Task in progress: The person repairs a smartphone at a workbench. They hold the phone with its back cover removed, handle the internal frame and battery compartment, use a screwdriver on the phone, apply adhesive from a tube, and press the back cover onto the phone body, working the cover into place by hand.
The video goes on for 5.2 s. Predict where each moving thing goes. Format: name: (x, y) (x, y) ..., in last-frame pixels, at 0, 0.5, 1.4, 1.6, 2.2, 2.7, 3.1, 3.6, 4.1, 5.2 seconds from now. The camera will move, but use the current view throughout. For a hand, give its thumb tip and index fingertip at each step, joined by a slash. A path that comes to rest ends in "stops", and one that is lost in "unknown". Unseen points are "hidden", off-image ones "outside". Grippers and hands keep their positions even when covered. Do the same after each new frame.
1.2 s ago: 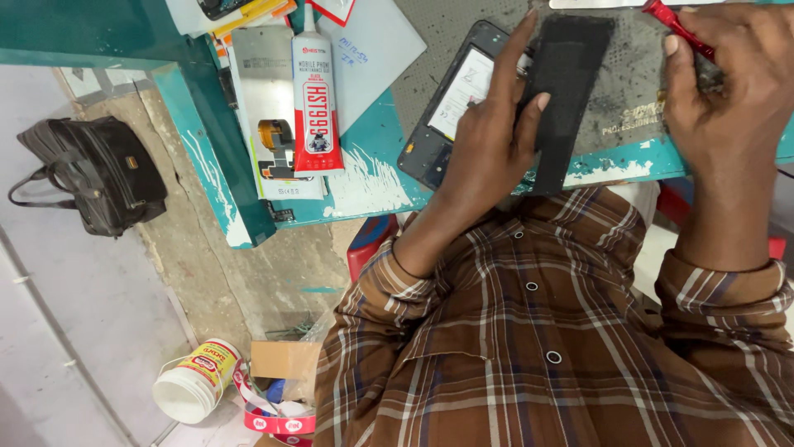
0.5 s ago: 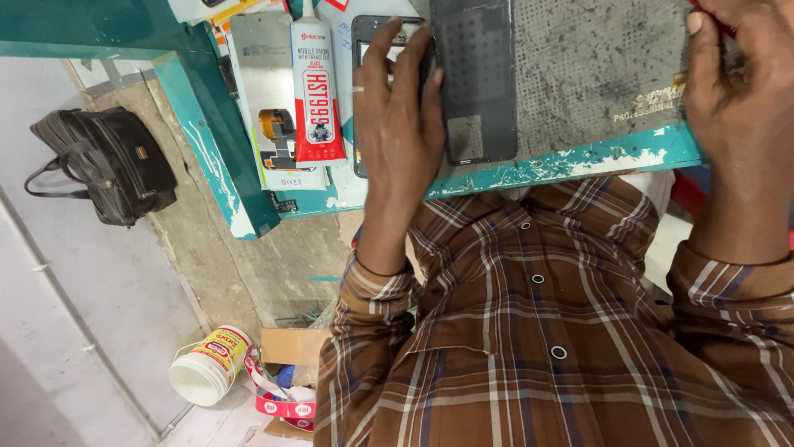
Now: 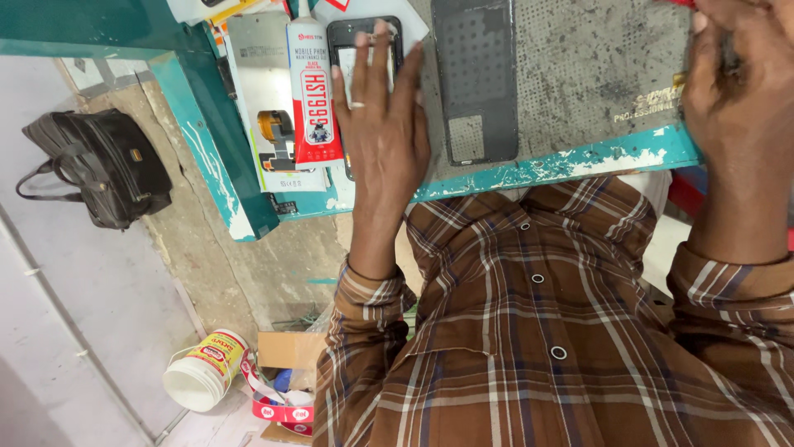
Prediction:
dark phone back cover: (478, 77) (478, 77) (478, 65) (476, 69) (471, 85) (506, 64) stops
red screwdriver: (690, 4) (706, 2) (706, 2) (706, 2) (706, 2) (706, 2) (706, 2) (706, 2) hidden hidden
left hand: (414, 97)/(416, 48) (512, 129)/(482, 74) (526, 103)/(481, 69) (521, 95)/(449, 29) (499, 131)/(431, 28) (502, 130)/(431, 51) (538, 112)/(512, 49) (547, 120)/(519, 49) (556, 140)/(514, 32) (564, 145)/(521, 32)
right hand: (714, 50)/(706, 32) (730, 41)/(724, 24) (720, 45)/(720, 30) (710, 53)/(712, 36) (708, 55)/(712, 35) (718, 45)/(720, 30) outside outside (710, 66)/(696, 33) (624, 97)/(593, 81)

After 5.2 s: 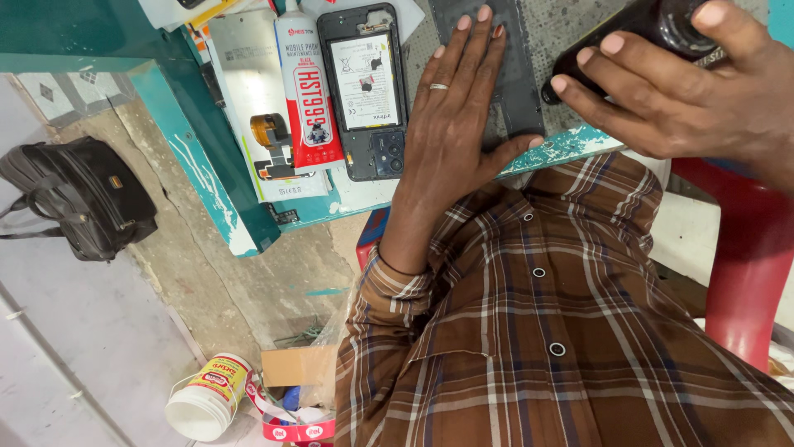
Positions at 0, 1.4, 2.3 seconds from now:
dark phone back cover: (490, 60) (502, 73) (501, 91)
dark bottle: (635, 40) outside (546, 50)
left hand: (548, 140)/(497, 34) (550, 156)/(510, 40) (483, 168)/(422, 67)
right hand: (601, 90)/(571, 77) outside (534, 103)/(507, 78)

